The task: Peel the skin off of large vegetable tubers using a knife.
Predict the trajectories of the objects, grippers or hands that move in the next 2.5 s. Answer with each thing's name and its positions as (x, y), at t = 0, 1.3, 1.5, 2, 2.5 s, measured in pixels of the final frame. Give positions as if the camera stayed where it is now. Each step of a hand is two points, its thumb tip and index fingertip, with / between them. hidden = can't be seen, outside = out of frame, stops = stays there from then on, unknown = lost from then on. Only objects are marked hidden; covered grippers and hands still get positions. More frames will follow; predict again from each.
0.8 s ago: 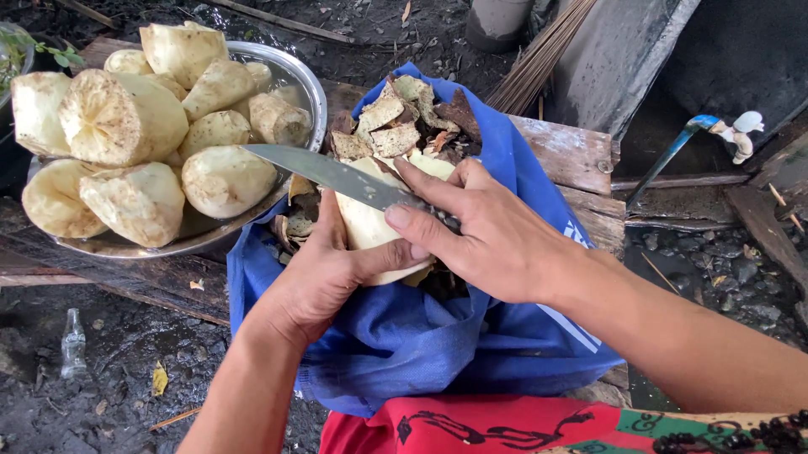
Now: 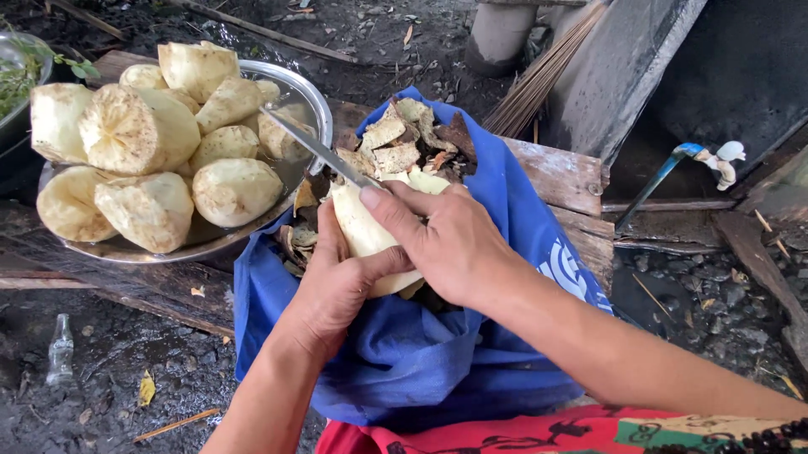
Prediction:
steel kitchen knife: (341, 166) (346, 189) (354, 185) (382, 165) (355, 154)
left hand: (411, 259)/(357, 194) (380, 251)/(368, 190) (382, 253)/(362, 189) (392, 249)/(353, 193) (389, 269)/(370, 193)
right hand: (375, 202)/(394, 190) (398, 227)/(399, 214) (396, 206)/(377, 235) (405, 163)/(391, 230) (391, 174)/(386, 187)

